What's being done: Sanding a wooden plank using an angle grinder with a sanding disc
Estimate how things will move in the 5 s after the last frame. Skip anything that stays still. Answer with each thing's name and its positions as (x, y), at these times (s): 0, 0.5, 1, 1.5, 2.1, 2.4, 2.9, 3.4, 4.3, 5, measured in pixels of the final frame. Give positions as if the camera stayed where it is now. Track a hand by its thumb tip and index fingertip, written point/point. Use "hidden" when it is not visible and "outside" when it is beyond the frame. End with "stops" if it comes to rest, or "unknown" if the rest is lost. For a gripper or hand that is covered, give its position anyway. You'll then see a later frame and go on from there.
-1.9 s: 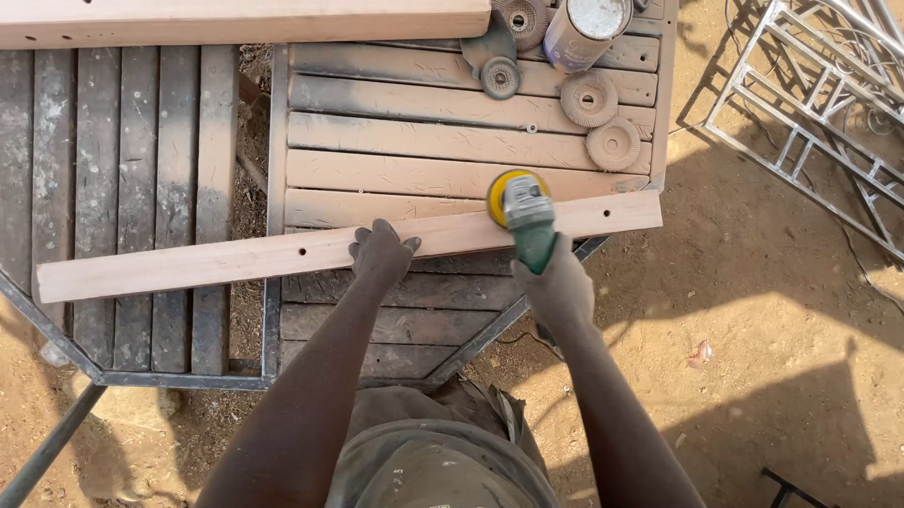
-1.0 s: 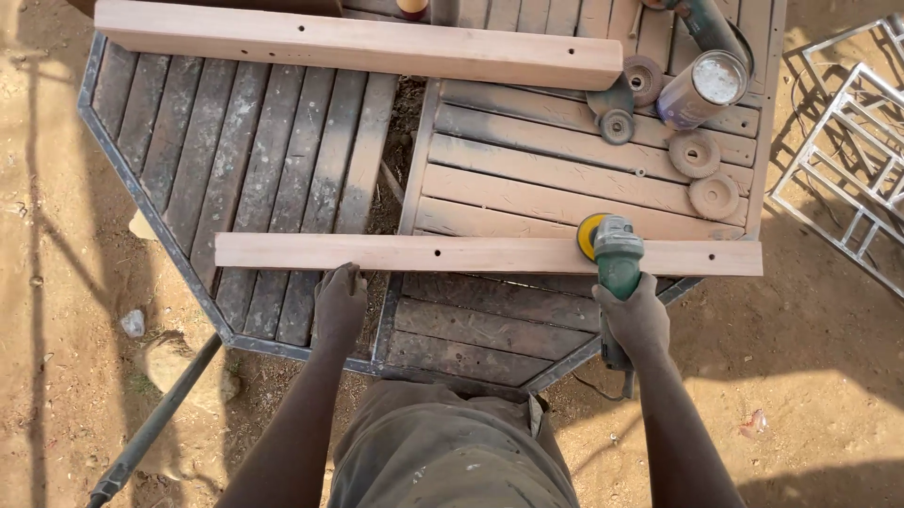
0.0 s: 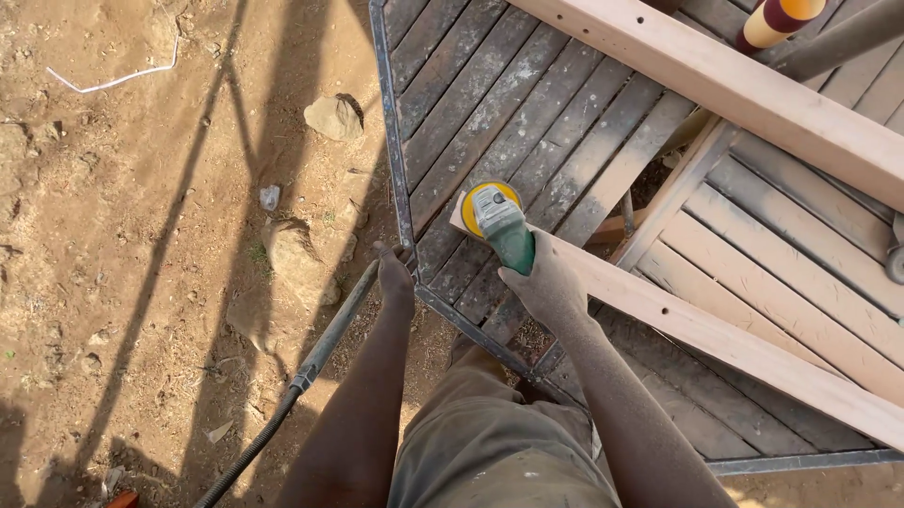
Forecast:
green angle grinder with yellow sanding disc: (510, 240) (755, 417) (555, 301) (773, 426) (547, 269) (706, 385) (678, 374) (873, 483) outside outside
narrow wooden plank with drilled holes: (706, 333) (706, 333) (706, 333) (706, 333) (706, 333) (700, 326) (708, 333) (724, 341) (744, 348) (737, 348)
left hand: (376, 243)/(400, 246) (432, 205)/(449, 221) (407, 206)/(438, 219) (428, 196)/(446, 220) (420, 204)/(451, 218) (457, 215)/(443, 222) (542, 261)/(529, 257) (576, 281)/(562, 271) (716, 342)/(659, 317) (714, 343)/(655, 318)
right hand: (499, 271)/(534, 235) (718, 423)/(758, 440) (540, 332)/(579, 306) (727, 419)/(775, 446) (539, 306)/(573, 273) (676, 400)/(721, 404) (650, 396)/(695, 390) (833, 482)/(881, 502) outside outside

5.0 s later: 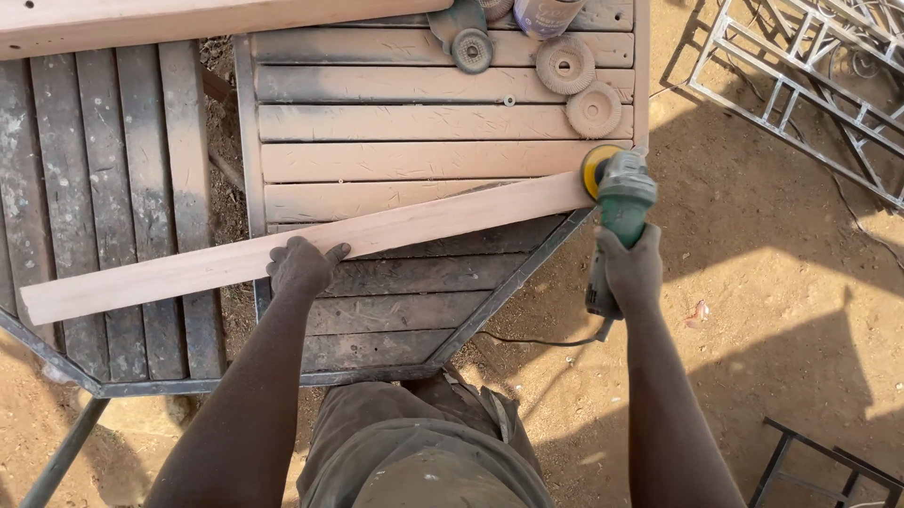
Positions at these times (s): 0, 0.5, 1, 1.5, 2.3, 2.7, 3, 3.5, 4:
green angle grinder with yellow sanding disc: (623, 216) (506, 283) (622, 265) (282, 287) (70, 327) (420, 322) (461, 393) (429, 369) (321, 319)
narrow wooden plank with drilled holes: (339, 238) (337, 240) (322, 244) (299, 246) (299, 246) (302, 243) (346, 239) (337, 211) (338, 202)
left hand: (348, 240)/(300, 253) (344, 239)/(296, 249) (344, 240)/(298, 250) (109, 335)/(132, 340) outside/(34, 388) (128, 279)/(99, 263) (258, 275)/(258, 225) (238, 221)/(247, 203) (39, 253)/(34, 252)
right hand: (593, 227)/(631, 229) (499, 319)/(530, 282) (596, 282)/(638, 274) (271, 325)/(313, 284) (63, 366)/(105, 310) (391, 332)/(432, 338) (437, 397)/(458, 407) (403, 382)/(425, 381) (310, 343)/(309, 343)

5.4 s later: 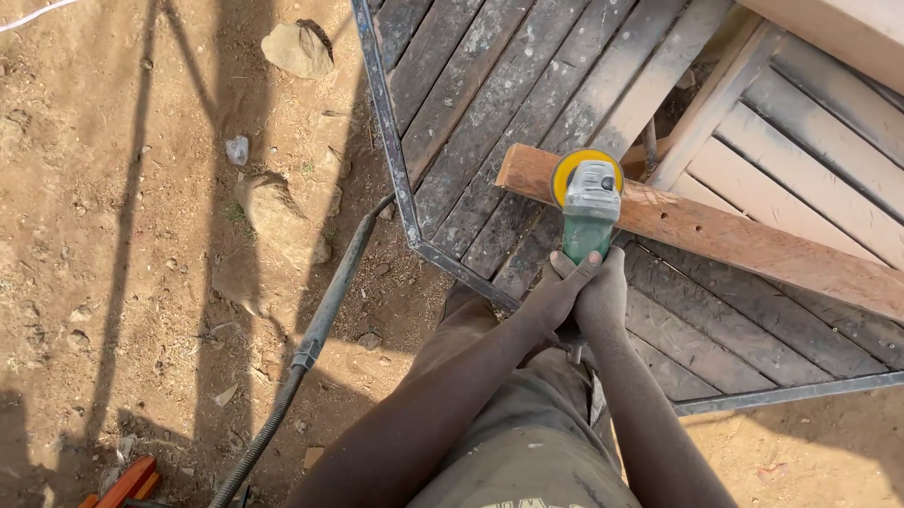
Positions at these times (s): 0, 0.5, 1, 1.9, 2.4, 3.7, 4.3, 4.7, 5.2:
green angle grinder with yellow sanding disc: (588, 230) (568, 235) (567, 237) (609, 191) (670, 226) (768, 307) (615, 229) (612, 221) (674, 259)
narrow wooden plank with drilled holes: (749, 246) (749, 246) (749, 246) (749, 246) (749, 246) (806, 273) (795, 269) stops
left hand: (605, 253)/(568, 270) (591, 254)/(559, 252) (586, 249)/(558, 256) (626, 213)/(600, 218) (684, 239)/(652, 254) (497, 166)/(523, 180) (472, 163)/(520, 184) (470, 165)/(505, 187) (474, 158)/(521, 181)
right hand: (600, 238)/(585, 254) (554, 258)/(570, 261) (547, 266)/(574, 262) (591, 226)/(613, 238) (638, 244)/(668, 252) (728, 298)/(755, 329) (590, 255)/(633, 247) (585, 243)/(626, 248) (642, 279)/(683, 290)

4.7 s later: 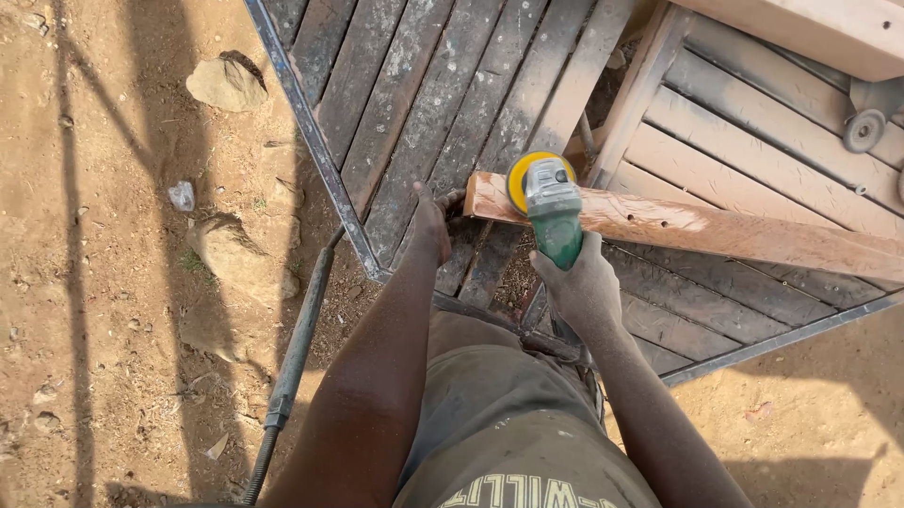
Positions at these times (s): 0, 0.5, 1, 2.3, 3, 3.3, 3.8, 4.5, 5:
green angle grinder with yellow sanding disc: (555, 224) (621, 250) (601, 266) (544, 259) (634, 291) (620, 273) (662, 281) (736, 301) (658, 265)
left hand: (412, 184)/(451, 201) (413, 178)/(464, 194) (416, 180)/(464, 196) (411, 179)/(473, 194) (487, 172)/(492, 203) (489, 177)/(478, 201) (489, 174)/(476, 198) (485, 167)/(472, 197) (481, 167)/(471, 192)
right hand: (532, 251)/(574, 247) (594, 275)/(635, 278) (577, 287)/(614, 284) (527, 289)/(568, 270) (605, 308)/(647, 310) (598, 297)/(636, 290) (633, 293)/(667, 300) (698, 301)/(731, 322) (642, 290)/(674, 273)

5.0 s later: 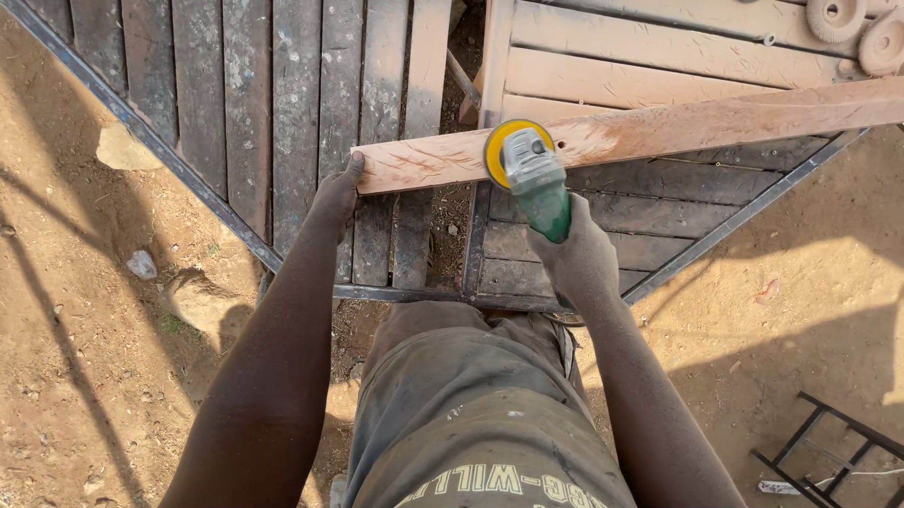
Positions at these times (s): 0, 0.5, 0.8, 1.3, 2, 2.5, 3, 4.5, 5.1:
green angle grinder with yellow sanding disc: (542, 199) (630, 164) (488, 189) (696, 172) (556, 185) (520, 210) (572, 213) (448, 231) (557, 222)
narrow wooden plank with drilled holes: (643, 133) (657, 126) (645, 133) (642, 133) (643, 134) (651, 139) (640, 144) (622, 154) (631, 145)
left hand: (358, 154)/(364, 181) (367, 152)/(367, 178) (360, 154)/(364, 178) (361, 153)/(360, 180) (364, 151)/(368, 176) (371, 174)/(376, 201) (315, 195)/(370, 199) (302, 199)/(361, 204) (336, 179)/(369, 197)
right hand: (531, 231)/(564, 202) (601, 186)/(644, 181) (482, 228)/(514, 196) (663, 177)/(704, 198) (527, 215)/(574, 202) (499, 243)/(543, 225) (550, 238)/(594, 230) (440, 267)/(478, 234) (533, 251)/(578, 239)

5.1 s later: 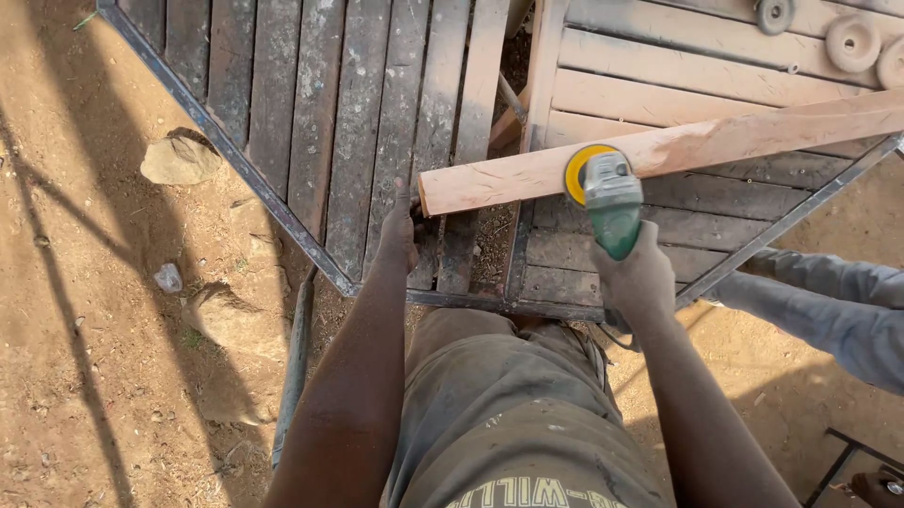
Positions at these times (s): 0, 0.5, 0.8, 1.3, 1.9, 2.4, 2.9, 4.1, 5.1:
green angle grinder with yellow sanding disc: (614, 219) (651, 204) (735, 197) (658, 202) (636, 230) (598, 240) (669, 256) (643, 229) (628, 219)
narrow wooden plank with drilled holes: (685, 147) (711, 145) (741, 137) (704, 156) (668, 165) (662, 168) (662, 168) (664, 168) (670, 168)
left hand: (400, 179)/(424, 200) (447, 202)/(422, 209) (479, 161)/(442, 104) (474, 215)/(477, 164) (441, 223)/(436, 177) stops
right hand: (591, 245)/(634, 235) (630, 227)/(666, 212) (707, 201)/(736, 220) (637, 226)/(676, 215) (611, 255)/(652, 235) (579, 270)/(619, 246) (638, 280)/(681, 267) (616, 254)/(657, 241) (614, 249)/(651, 225)

